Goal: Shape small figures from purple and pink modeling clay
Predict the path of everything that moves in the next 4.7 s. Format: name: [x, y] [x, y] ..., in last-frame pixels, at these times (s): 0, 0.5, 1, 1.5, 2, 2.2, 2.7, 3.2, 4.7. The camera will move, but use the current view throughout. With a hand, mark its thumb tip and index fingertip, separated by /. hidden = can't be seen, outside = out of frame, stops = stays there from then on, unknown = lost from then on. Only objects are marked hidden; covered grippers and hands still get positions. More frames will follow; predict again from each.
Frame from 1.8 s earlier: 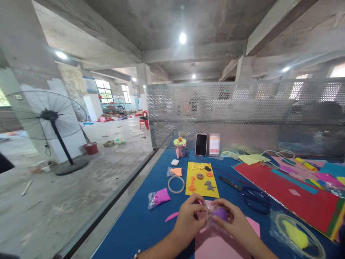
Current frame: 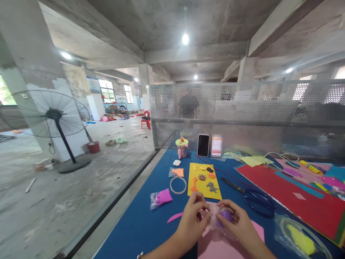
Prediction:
clear bag of purple clay: [222, 217] [224, 215] [223, 218] [226, 211] [226, 220] [230, 215] [234, 209] [230, 215] [229, 217]
left hand: [210, 213]/[212, 215] [206, 203]/[206, 200] [208, 222]/[209, 202] [212, 219]/[211, 209] [217, 218]/[211, 206] [213, 207]/[203, 195] [210, 205]/[208, 192] [208, 209]/[212, 200] [215, 221]/[220, 208]
right hand: [217, 215]/[217, 207] [221, 210]/[221, 205] [218, 215]/[219, 209] [219, 218]/[220, 210] [220, 219]/[219, 210] [224, 215]/[224, 204] [230, 208]/[228, 204] [229, 207]/[224, 201] [226, 210]/[225, 210]

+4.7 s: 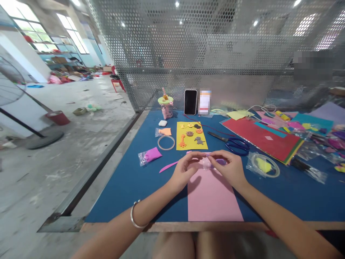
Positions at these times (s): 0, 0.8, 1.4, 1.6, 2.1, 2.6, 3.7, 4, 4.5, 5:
small purple clay piece: [208, 154] [207, 153] [208, 154] [207, 153] [207, 152] [207, 152] [211, 147] [211, 147] [213, 146] [214, 145]
left hand: [200, 167]/[205, 157] [200, 165]/[205, 154] [202, 167]/[206, 155] [201, 168]/[207, 154] [202, 169]/[207, 154] [200, 166]/[205, 155] [206, 164]/[210, 165] [209, 168]/[211, 168] [213, 172]/[214, 171] [213, 172]/[214, 173]
right hand: [210, 158]/[209, 158] [210, 156]/[209, 156] [208, 156]/[208, 155] [208, 156]/[208, 156] [207, 156]/[208, 154] [208, 155]/[208, 154] [211, 149]/[210, 150] [211, 149]/[211, 149] [213, 148]/[213, 148] [214, 147]/[214, 147]

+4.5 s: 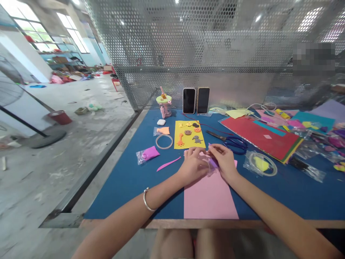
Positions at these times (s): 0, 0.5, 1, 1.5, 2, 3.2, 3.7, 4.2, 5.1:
left hand: [210, 170]/[211, 170] [210, 171]/[211, 172] [210, 169]/[211, 170] [209, 171]/[210, 172] [209, 169]/[210, 172] [202, 151]/[203, 151] [201, 153]/[203, 148] [202, 157]/[204, 147] [204, 159]/[205, 147]

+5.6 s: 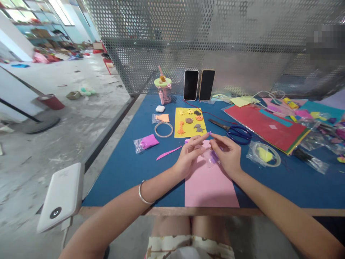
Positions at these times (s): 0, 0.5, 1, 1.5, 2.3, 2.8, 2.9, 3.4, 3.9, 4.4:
left hand: [207, 150]/[208, 135] [207, 151]/[208, 135] [206, 151]/[208, 136] [208, 152]/[210, 138] [198, 152]/[203, 155] [209, 161]/[211, 160] [209, 161]/[211, 161] [213, 162]/[211, 162] [210, 160]/[212, 160] [204, 140]/[204, 138]

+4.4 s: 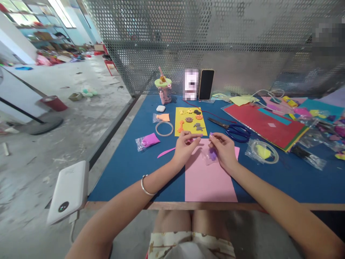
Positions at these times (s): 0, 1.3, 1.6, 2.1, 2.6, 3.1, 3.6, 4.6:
left hand: [203, 138]/[203, 136] [204, 144]/[207, 135] [203, 145]/[209, 136] [200, 144]/[207, 136] [200, 153]/[203, 156] [210, 159]/[212, 158] stops

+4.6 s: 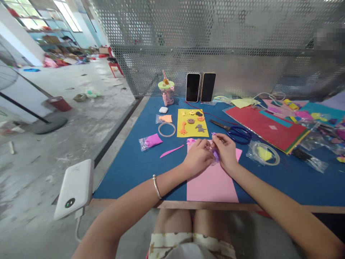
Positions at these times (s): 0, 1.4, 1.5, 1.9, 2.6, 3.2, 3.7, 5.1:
left hand: [212, 160]/[215, 161] [204, 142]/[208, 136] [204, 143]/[208, 137] [204, 143]/[208, 137] [205, 144]/[209, 137] [201, 145]/[208, 138] [209, 157]/[211, 156] [212, 157]/[214, 158]

